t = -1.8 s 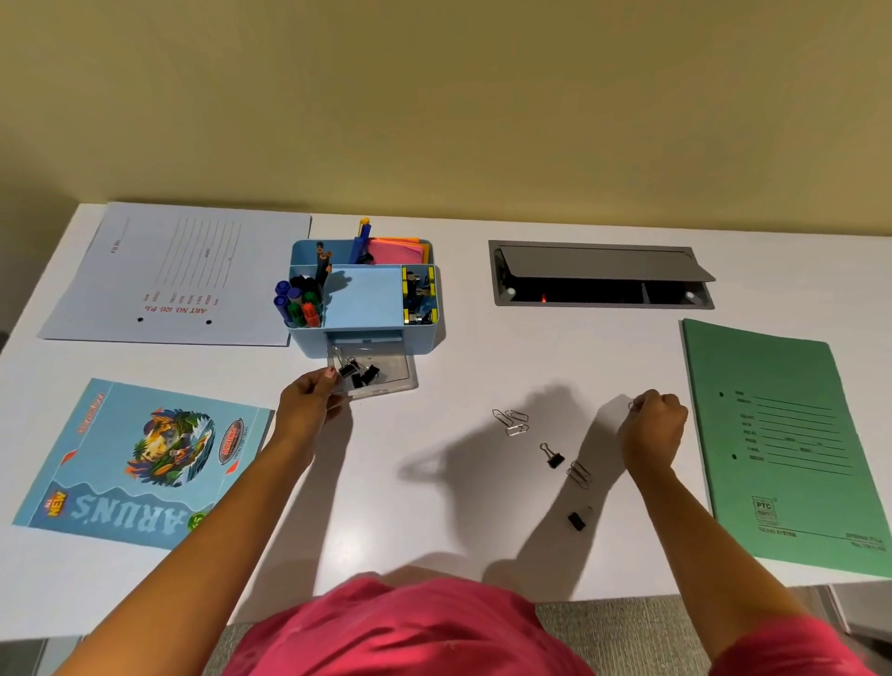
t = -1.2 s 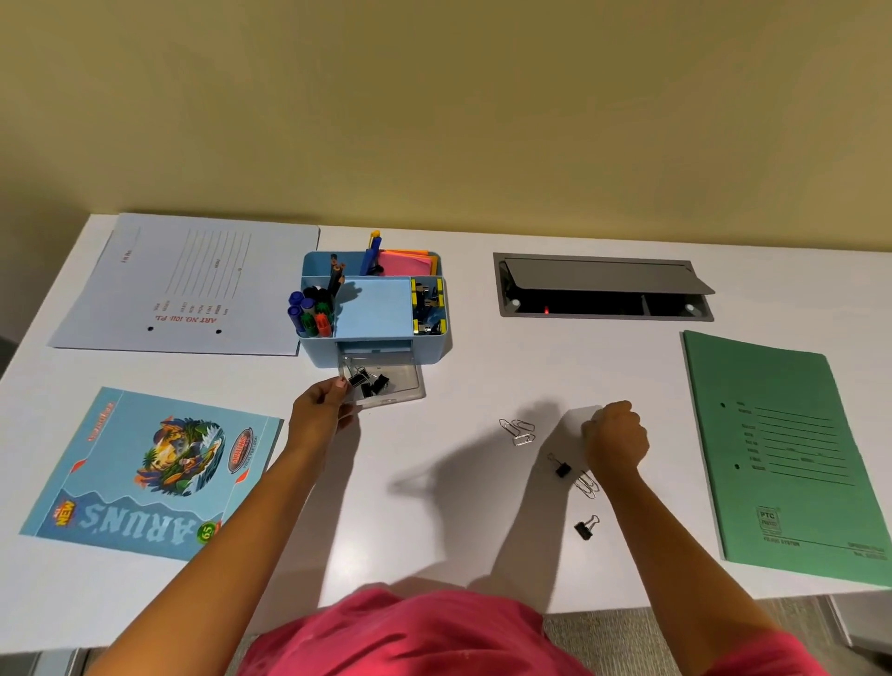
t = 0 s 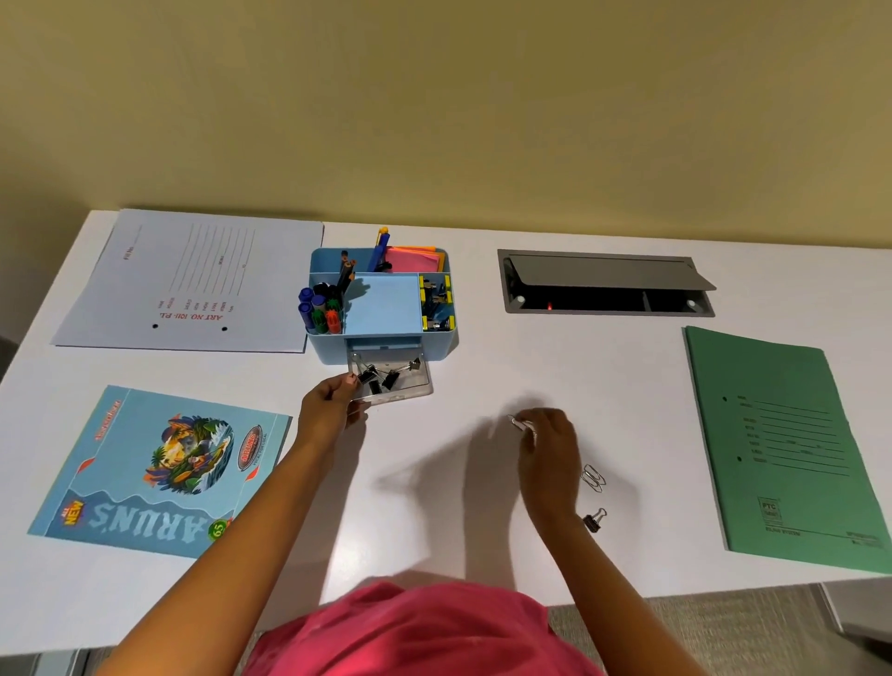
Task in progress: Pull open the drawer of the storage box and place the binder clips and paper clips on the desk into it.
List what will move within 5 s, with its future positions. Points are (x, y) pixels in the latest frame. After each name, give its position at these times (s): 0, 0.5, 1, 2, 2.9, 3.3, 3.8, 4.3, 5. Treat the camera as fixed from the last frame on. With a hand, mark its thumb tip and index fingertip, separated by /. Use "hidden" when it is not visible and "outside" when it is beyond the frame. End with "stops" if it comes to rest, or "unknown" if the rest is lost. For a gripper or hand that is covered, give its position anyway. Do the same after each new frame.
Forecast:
black binder clip: hidden (563, 458) (447, 372) (385, 372) (385, 372) hidden hidden hidden hidden
black binder clip: (592, 521) (592, 521) (592, 521) (592, 521) (549, 457) (404, 373) (413, 377) stops
left hand: (351, 378)/(358, 377) (350, 377)/(358, 380) (351, 378)/(358, 381) (352, 378)/(360, 381) (352, 377)/(359, 382) (353, 378)/(360, 383) (337, 370)/(349, 392) (330, 393)/(344, 398) (365, 402)/(357, 403)
right hand: (531, 437)/(516, 421) (568, 465)/(564, 462) (447, 378)/(436, 367) (526, 454)/(520, 447) (532, 460)/(539, 448) (398, 379)/(394, 369) (443, 403)/(433, 374) (430, 408)/(429, 384) (361, 485)/(357, 473)

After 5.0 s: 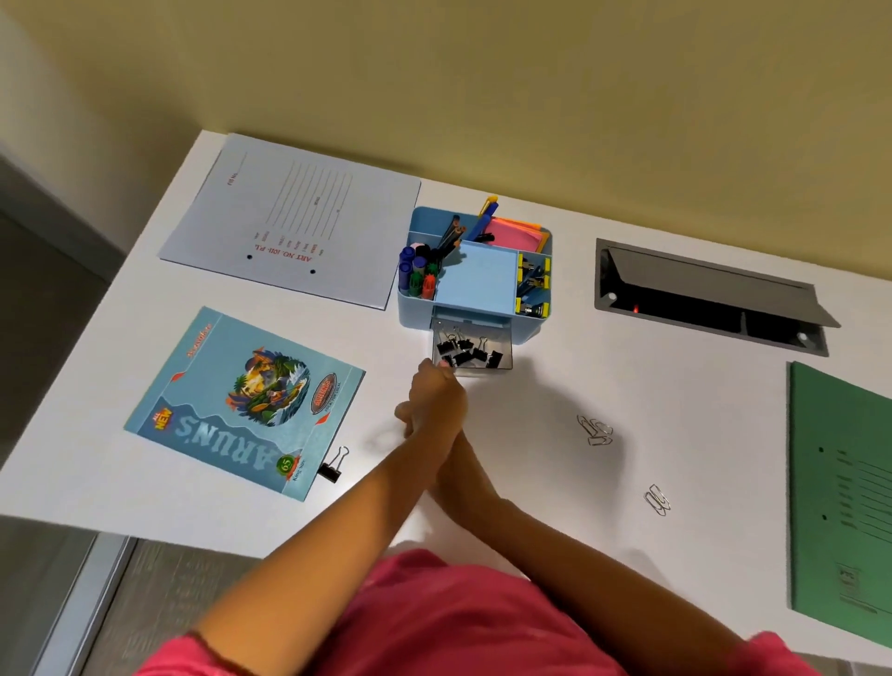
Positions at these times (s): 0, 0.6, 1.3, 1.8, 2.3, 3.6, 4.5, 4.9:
clear plastic drawer: (472, 347) (473, 347) (468, 347) (473, 347) (471, 325) hidden hidden hidden
black binder clip: (332, 468) (375, 463) (484, 348) (481, 332) hidden hidden hidden hidden
larger bunch of paper clips: (595, 431) (595, 431) (595, 431) (595, 431) (595, 431) (595, 431) (578, 433) (559, 422)
left hand: (442, 373)/(431, 372) (438, 354)/(446, 375) (437, 355)/(445, 373) (441, 349)/(448, 382) (441, 321)/(449, 338) (432, 364)/(443, 385) (430, 363)/(437, 380) (428, 364)/(433, 380)
right hand: (425, 454)/(422, 441) (380, 468)/(366, 466) (494, 368)/(488, 343) (520, 402)/(508, 374) (498, 388)/(479, 346) (491, 419)/(470, 382) (581, 497)/(570, 464) (564, 440)/(549, 428)

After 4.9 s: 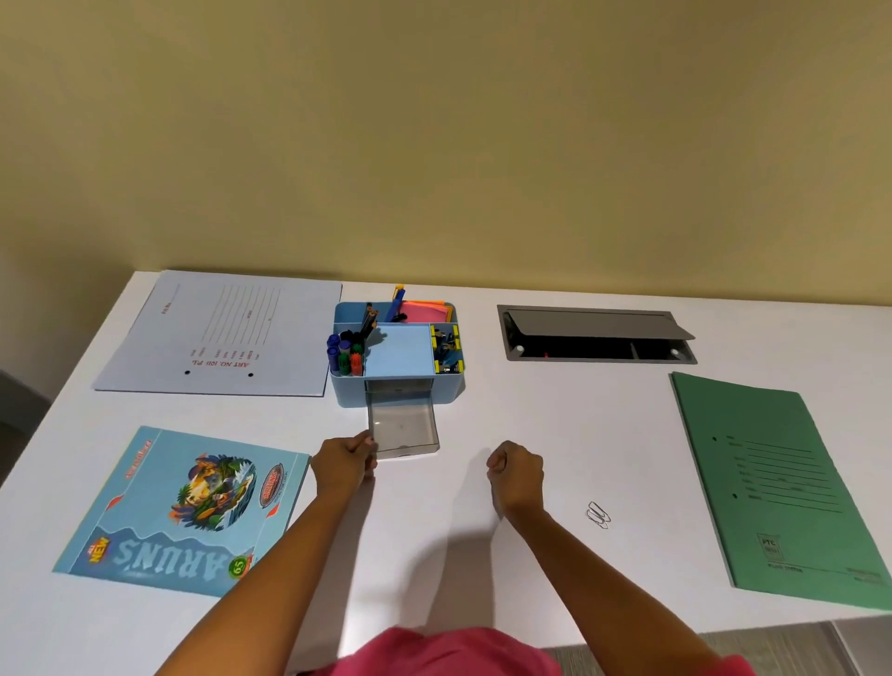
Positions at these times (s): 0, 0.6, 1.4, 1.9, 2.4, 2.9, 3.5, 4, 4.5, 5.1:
larger bunch of paper clips: (498, 463) (430, 410) (419, 434) stops
small bunch of paper clips: (598, 514) (598, 514) (598, 514) (598, 514) (598, 514) (602, 503) (591, 506) (510, 454) (391, 439) (391, 439)
silver paper clip: hidden hidden hidden (454, 414) (473, 444) (493, 476) stops
right hand: (506, 478)/(489, 469) (417, 407)/(419, 406) (445, 393)/(444, 395) (472, 418)/(459, 406) (471, 402)/(461, 398) (607, 514)/(599, 495) (599, 511)/(599, 521) (505, 459)/(506, 459) (470, 413)/(460, 408) (569, 505)/(580, 507)

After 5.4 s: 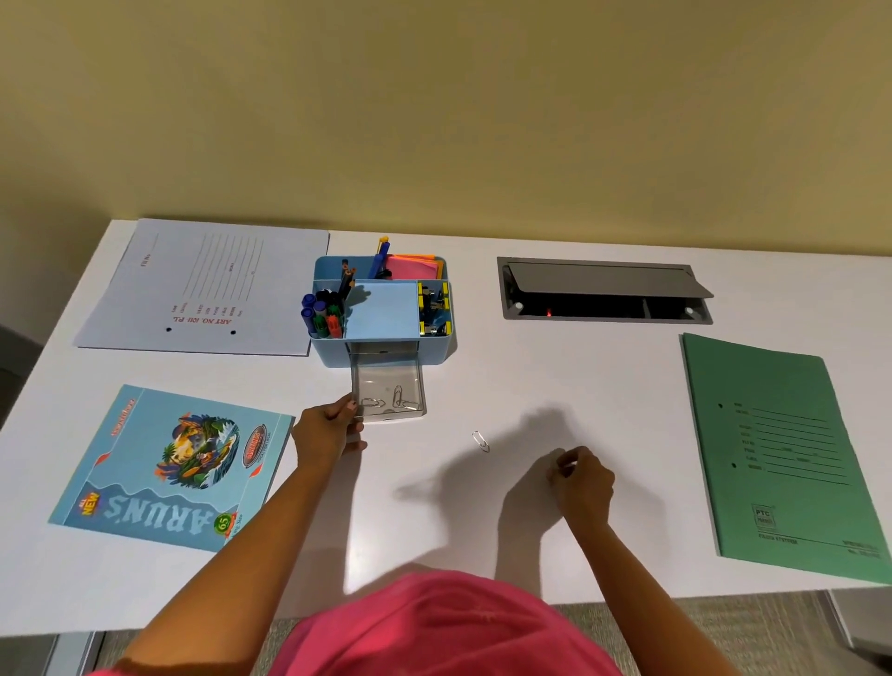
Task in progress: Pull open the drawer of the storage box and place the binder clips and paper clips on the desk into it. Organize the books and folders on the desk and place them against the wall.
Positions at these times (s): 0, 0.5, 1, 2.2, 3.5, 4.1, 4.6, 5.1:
blue desk organizer box: (382, 311) (382, 311) (382, 311) (382, 311) (382, 311) (394, 315) (439, 307) (398, 256)
clear plastic drawer: hidden hidden hidden hidden (384, 346) hidden hidden (396, 287)
clear plastic drawer: (389, 389) (387, 390) (388, 390) (383, 389) (383, 355) hidden hidden (394, 297)
silver paper clip: (481, 440) hidden hidden (400, 389) hidden hidden hidden hidden
left hand: (353, 401)/(356, 402) (353, 400)/(358, 401) (353, 400)/(358, 401) (355, 403)/(356, 399) (312, 347)/(316, 347) (329, 336)/(333, 330) (372, 313)/(386, 316) (334, 268)/(343, 274)
right hand: (560, 471)/(561, 467) (423, 389)/(415, 385) (470, 396)/(460, 399) (407, 382)/(401, 388) (443, 354)/(445, 348) (460, 339)/(453, 353) (499, 341)/(486, 350) (452, 272)/(451, 279)

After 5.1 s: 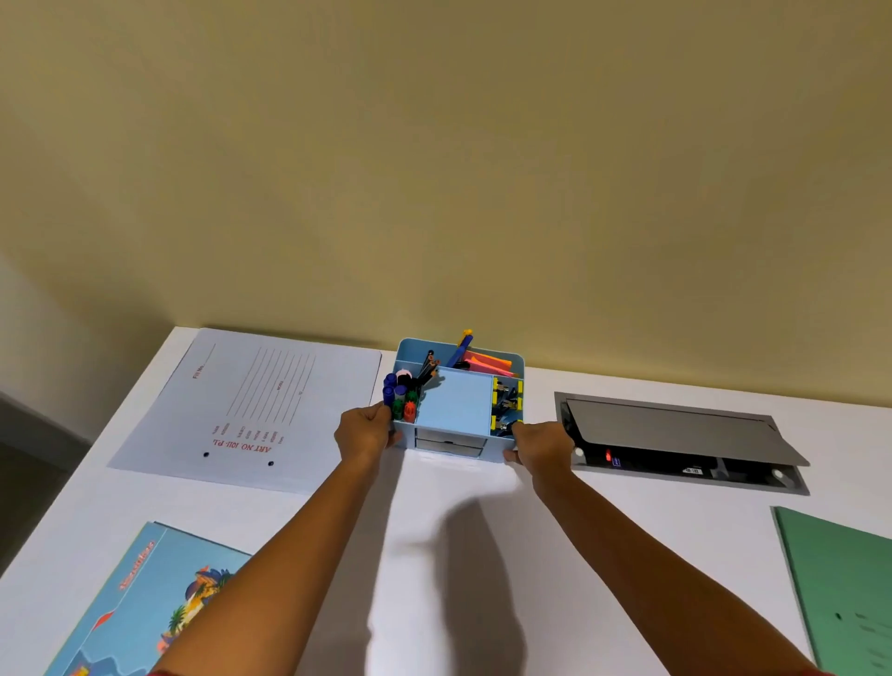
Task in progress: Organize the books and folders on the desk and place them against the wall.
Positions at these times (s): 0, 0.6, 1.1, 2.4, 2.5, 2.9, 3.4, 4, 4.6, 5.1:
blue desk organizer box: (456, 401) (394, 376) (389, 371) (391, 361) stops
clear plastic drawer: (452, 438) (391, 407) (384, 402) stops
clear plastic drawer: (449, 449) (392, 418) (384, 414) stops
blue illustrated notebook: (151, 613) (151, 613) (151, 613) (188, 631) (189, 634) (235, 627) (394, 510) (510, 449) (500, 426) (501, 425)
left hand: (386, 408)/(396, 417) (329, 387)/(334, 392) (322, 381)/(320, 380) outside outside outside (335, 603)/(333, 580) (461, 483)/(461, 453) (449, 453)/(439, 457) (436, 496)/(432, 469)
right hand: (514, 425)/(512, 434) (456, 393)/(454, 406) (445, 397)/(438, 402) (306, 606)/(305, 547) (295, 618)/(294, 562) (308, 644)/(324, 613) (452, 575)/(459, 568) (557, 510)/(564, 500) (547, 470)/(556, 458) (584, 515)/(577, 497)

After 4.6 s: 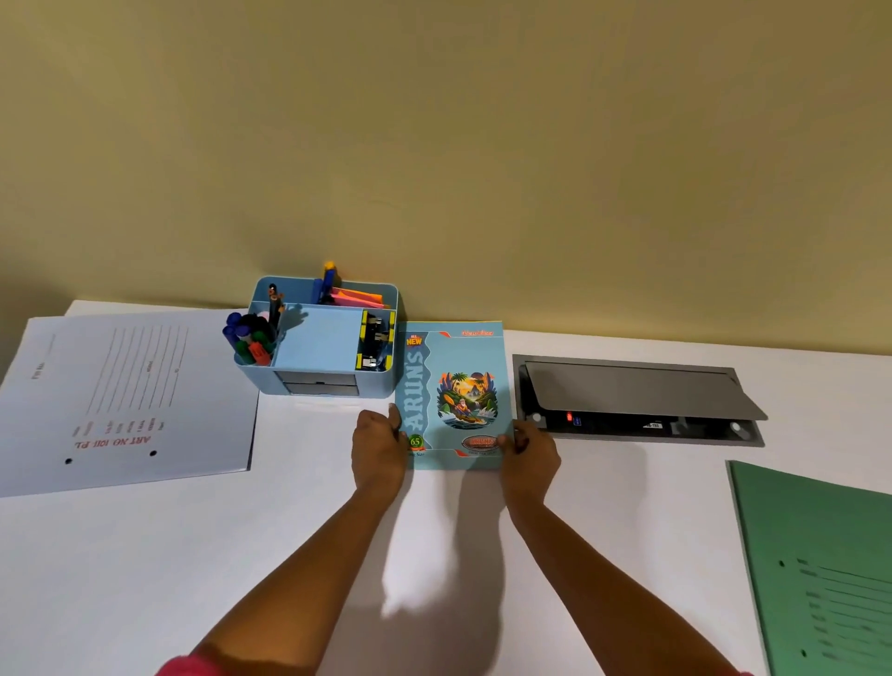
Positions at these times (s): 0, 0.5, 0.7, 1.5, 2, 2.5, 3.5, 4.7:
green folder: (822, 583) (822, 583) (822, 583) (822, 583) (812, 614) (793, 608) (840, 435) (783, 447)
left hand: (398, 427)/(388, 432) (384, 475)/(381, 446) (384, 511)/(378, 485) (616, 613)/(614, 589) outside/(759, 643) (787, 674)/(784, 655) (853, 497)/(833, 462) (767, 508)/(764, 491)
right hand: (502, 439)/(512, 426) (539, 484)/(533, 465) (562, 534)/(551, 510) outside/(833, 657) outside outside outside outside

